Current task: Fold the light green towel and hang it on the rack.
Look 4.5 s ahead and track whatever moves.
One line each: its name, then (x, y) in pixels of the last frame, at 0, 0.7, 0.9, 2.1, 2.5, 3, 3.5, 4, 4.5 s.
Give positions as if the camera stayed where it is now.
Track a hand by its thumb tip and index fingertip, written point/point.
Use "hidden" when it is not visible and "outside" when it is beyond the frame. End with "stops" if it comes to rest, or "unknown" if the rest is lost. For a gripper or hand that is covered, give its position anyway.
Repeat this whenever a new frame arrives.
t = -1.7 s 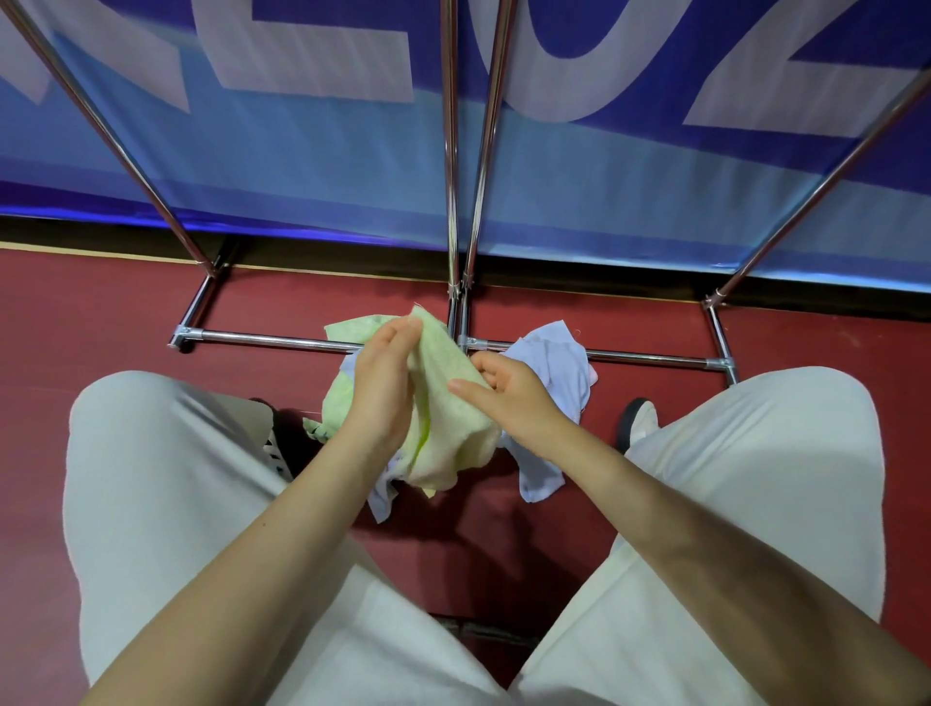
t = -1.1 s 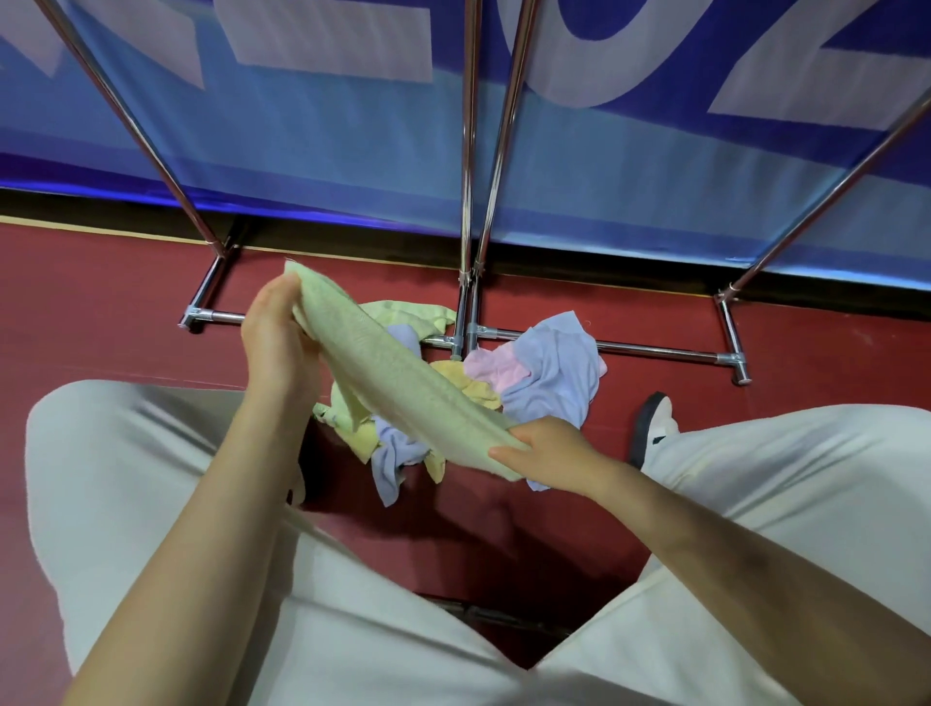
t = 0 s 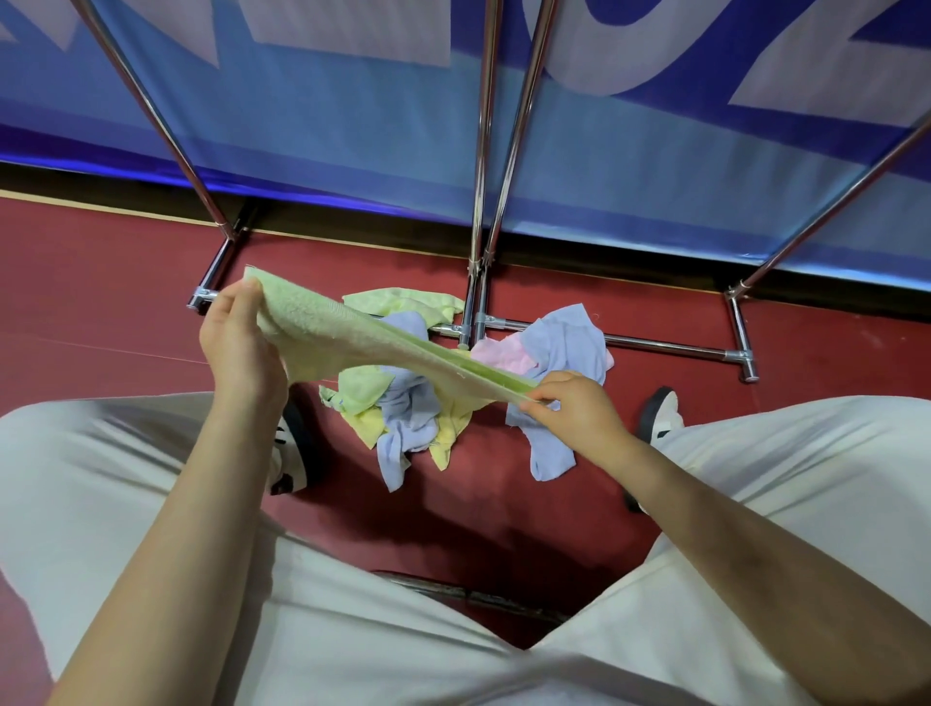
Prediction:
light green towel: (381, 346) (402, 366) (406, 369) (484, 358) (494, 343) (503, 357) (480, 360) (497, 377) (525, 377)
left hand: (254, 286)/(263, 285) (288, 281)/(293, 288) (285, 279)/(293, 287) (351, 294)/(358, 308) (355, 272)/(370, 286) (468, 304)/(475, 319) (464, 315)/(479, 321) (490, 302)/(507, 303) (517, 313)/(528, 336)
right hand: (524, 403)/(532, 416) (553, 387)/(557, 377) (552, 382)/(562, 387) (626, 293)/(627, 304) (629, 288)/(632, 301) (552, 305)/(542, 314) (504, 308)/(486, 317) (492, 299)/(493, 286) (530, 307)/(527, 313)

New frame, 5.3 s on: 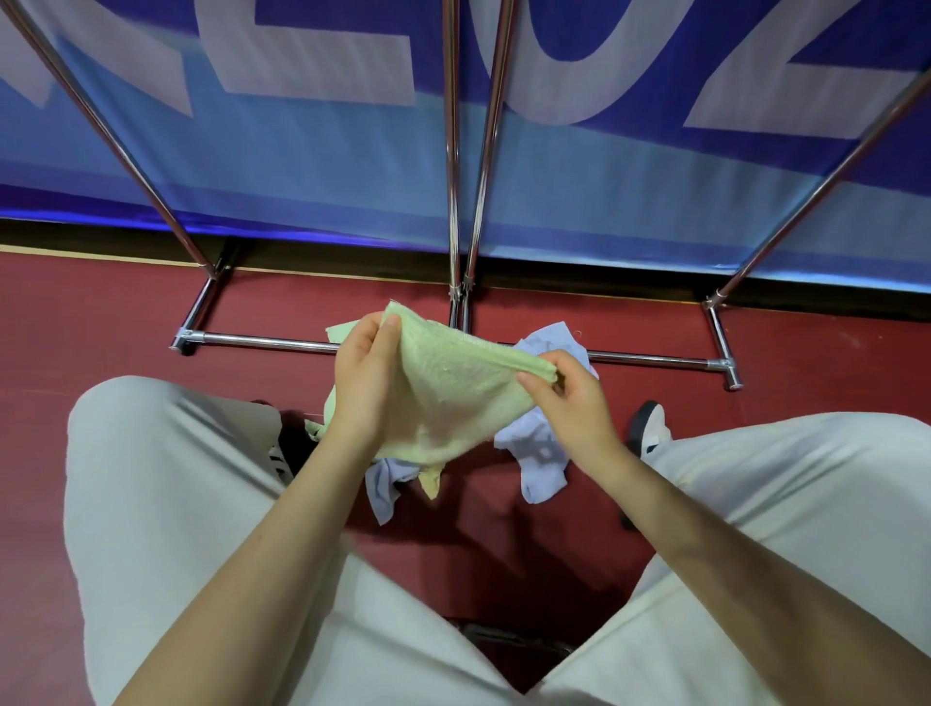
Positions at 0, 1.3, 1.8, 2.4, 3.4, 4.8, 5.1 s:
light green towel: (448, 386) (452, 396) (472, 384) (464, 365) (453, 372) (482, 248) outside
left hand: (394, 316)/(412, 333) (366, 311)/(384, 339) (435, 342)/(449, 363) (430, 320)/(451, 329) (421, 334)/(436, 331) (318, 161)/(326, 151) outside
right hand: (520, 374)/(528, 380) (491, 356)/(495, 324) (480, 341)/(474, 351) (468, 328)/(480, 295) (455, 395)/(457, 378) (495, 213)/(481, 228) outside

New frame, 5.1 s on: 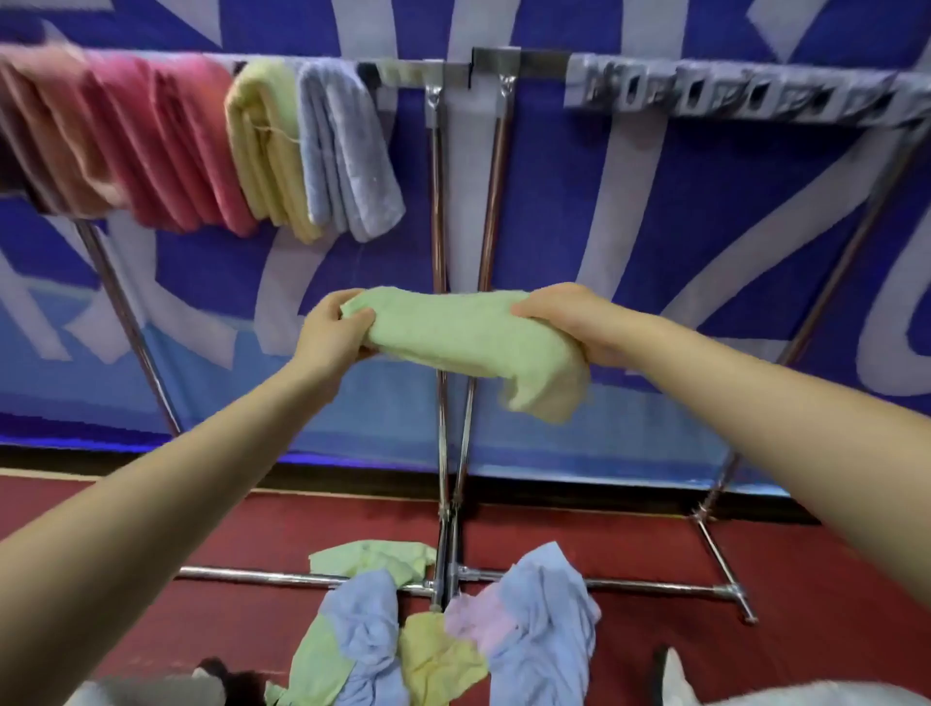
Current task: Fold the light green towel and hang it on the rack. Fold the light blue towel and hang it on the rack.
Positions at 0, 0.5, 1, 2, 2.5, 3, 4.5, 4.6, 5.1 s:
light green towel: (477, 335) (570, 172) (632, 109) (601, 149) (604, 140) (603, 139) hidden hidden hidden
light blue towel: (541, 626) (541, 626) (541, 626) (541, 626) (541, 626) (541, 626) (530, 617) (521, 612) (470, 584)
left hand: (366, 312)/(370, 293) (460, 245)/(471, 245) (548, 86)/(559, 109) (592, 78)/(596, 76) (593, 100)/(617, 117) (491, 300)/(505, 303) (456, 635)/(463, 633) (460, 612)/(469, 608) (439, 543)/(438, 562)
right hand: (508, 313)/(507, 322) (549, 104)/(546, 130) (586, 38)/(598, 56) (598, 26)/(611, 66) (643, 82)/(617, 107) (534, 382)/(526, 388) (499, 607)/(507, 606) (490, 592)/(495, 593) (462, 552)/(467, 551)

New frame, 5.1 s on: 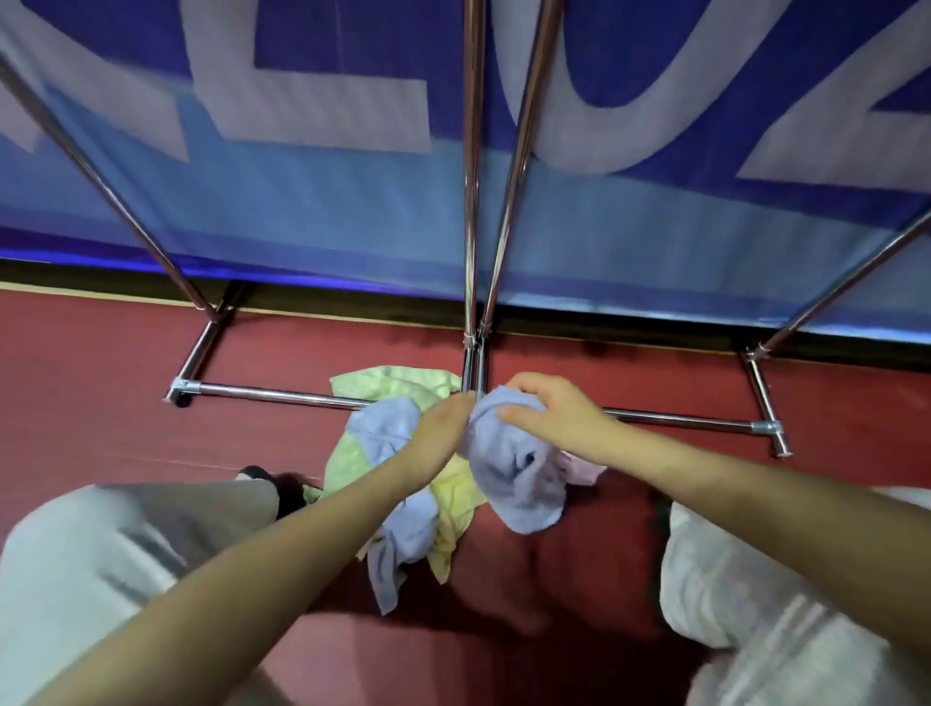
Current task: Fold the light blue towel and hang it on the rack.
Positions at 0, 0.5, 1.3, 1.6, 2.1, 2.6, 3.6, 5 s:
light blue towel: (515, 459) (520, 595) (544, 548) (562, 589) (561, 570) (489, 631) (506, 517) (523, 568)
left hand: (470, 398)/(471, 421) (454, 459)/(460, 476) (495, 470)/(491, 486) (536, 531)/(523, 552) (464, 516)/(473, 530) (463, 492)/(474, 498) (398, 523)/(399, 534) (424, 524)/(413, 536)
right hand: (500, 411)/(506, 410) (481, 521)/(500, 499) (634, 441)/(637, 473) (640, 457)/(630, 467) (688, 469)/(663, 455) (502, 514)/(487, 483) (655, 456)/(639, 450) (610, 479)/(602, 501)

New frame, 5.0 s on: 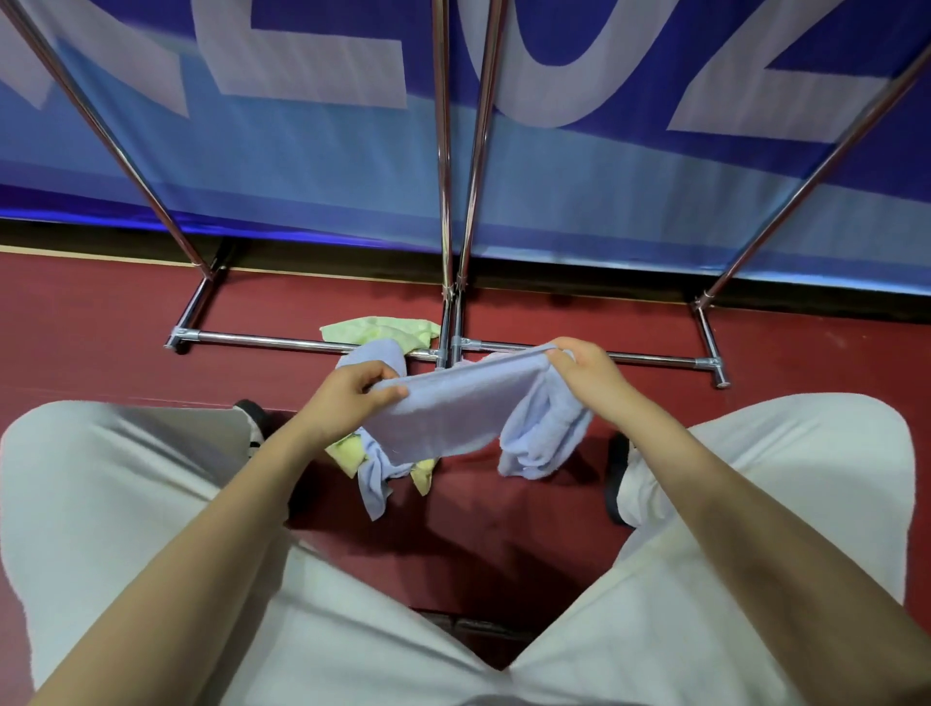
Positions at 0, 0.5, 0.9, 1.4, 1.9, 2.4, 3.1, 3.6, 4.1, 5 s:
light blue towel: (480, 408) (483, 381) (457, 407) (470, 388) (474, 388) (475, 408) (444, 402) (379, 422) (328, 391) (350, 391)
left hand: (404, 387)/(395, 397) (379, 353)/(389, 369) (415, 331)/(403, 365) (451, 328)/(453, 357) (447, 320)/(438, 349) (462, 330)/(463, 364) (425, 312)/(434, 336) (295, 298)/(312, 312) (218, 305)/(233, 316) (230, 308)/(237, 334)
right hand: (550, 352)/(543, 366) (559, 343)/(538, 342) (557, 334)/(539, 333) (497, 348)/(481, 340) (493, 327)/(482, 332) (491, 329)/(494, 334) (457, 374)/(460, 373) (457, 483)/(484, 493) (457, 457)/(481, 461) (486, 399)/(492, 400)

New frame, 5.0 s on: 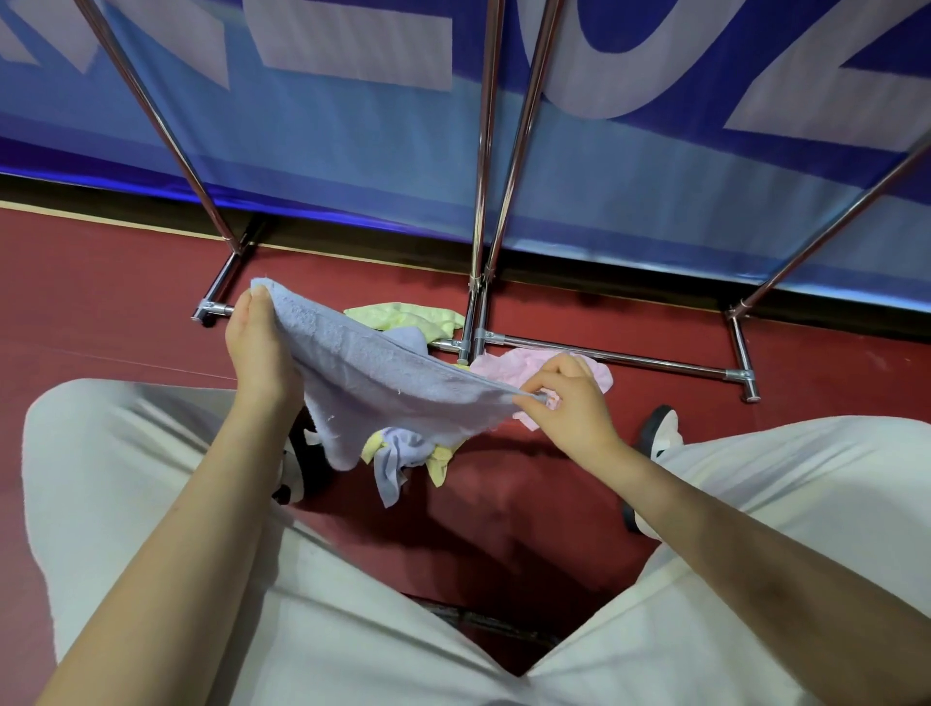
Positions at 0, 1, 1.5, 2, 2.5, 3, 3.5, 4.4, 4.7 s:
light blue towel: (381, 381) (461, 349) (481, 374) (482, 362) (490, 379) (492, 378) (446, 406) (478, 396) (451, 366)
left hand: (267, 288)/(273, 316) (318, 303)/(338, 313) (348, 297)/(361, 317) (382, 305)/(393, 319) (453, 306)/(471, 326) (467, 304)/(479, 331) (420, 321)/(443, 334) (467, 295)/(482, 315) (421, 282)/(439, 301)
right hand: (516, 399)/(522, 401) (592, 304)/(591, 320) (613, 304)/(626, 323) (583, 325)/(584, 341) (513, 313)/(518, 334) (503, 304)/(508, 324) (436, 324)/(433, 318) (479, 321)/(478, 327) (477, 347)/(503, 357)

